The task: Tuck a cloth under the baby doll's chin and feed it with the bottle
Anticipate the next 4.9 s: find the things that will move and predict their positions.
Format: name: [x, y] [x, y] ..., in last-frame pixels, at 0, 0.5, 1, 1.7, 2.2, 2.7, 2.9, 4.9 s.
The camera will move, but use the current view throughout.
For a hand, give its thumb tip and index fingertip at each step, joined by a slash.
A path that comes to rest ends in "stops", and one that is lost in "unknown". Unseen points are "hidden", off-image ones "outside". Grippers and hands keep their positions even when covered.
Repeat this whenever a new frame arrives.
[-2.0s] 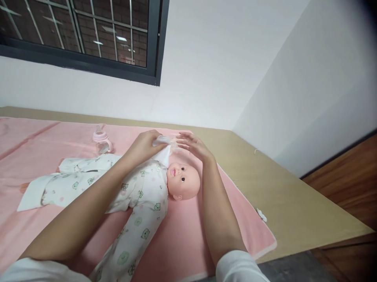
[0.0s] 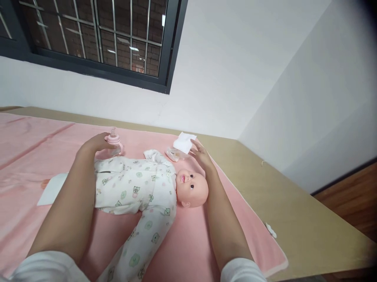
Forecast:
white wiping cloth: [184, 142] [181, 150] stops
baby bottle with pink collar: [114, 143] [114, 143] [115, 142] [149, 133] [168, 145] [171, 142] [172, 142] [212, 159]
clear bottle cap: hidden hidden [200, 160] [198, 136] [182, 133] [176, 127] [177, 129] [216, 150]
left hand: [120, 146]/[115, 143] [119, 147]/[114, 142] [122, 146]/[114, 140] [154, 141]/[149, 128] [173, 152]/[170, 138] [176, 149]/[167, 123] [177, 149]/[169, 124] unknown
right hand: [190, 149]/[189, 140] [196, 152]/[193, 148] [197, 163]/[203, 153] [194, 138]/[199, 129] [176, 140]/[178, 118] [166, 156]/[184, 116] [165, 152]/[183, 119] unknown

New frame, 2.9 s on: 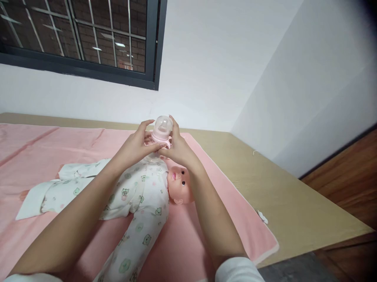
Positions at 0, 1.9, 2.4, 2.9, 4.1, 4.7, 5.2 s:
baby bottle with pink collar: [159, 139] [204, 153] stops
clear bottle cap: [163, 125] [208, 144] stops

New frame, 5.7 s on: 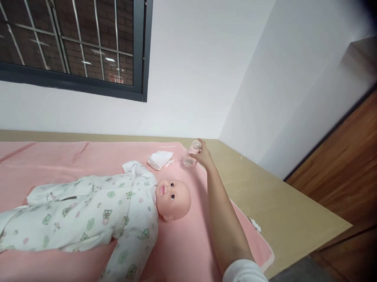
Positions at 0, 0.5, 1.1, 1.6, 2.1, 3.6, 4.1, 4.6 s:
baby bottle with pink collar: [191, 155] [144, 159] [124, 165] [93, 148] [84, 154] hidden [80, 161] [78, 160]
clear bottle cap: [196, 146] [156, 142] [140, 155] [183, 146] [186, 161] stops
left hand: [184, 231]/[192, 225] [133, 169]/[130, 147] [131, 170]/[131, 153] [100, 149]/[95, 139] [90, 153]/[82, 145] unknown
right hand: [190, 155]/[197, 139] [141, 162]/[153, 129] [125, 167]/[134, 146] [176, 149]/[180, 142] [182, 161]/[190, 155] stops

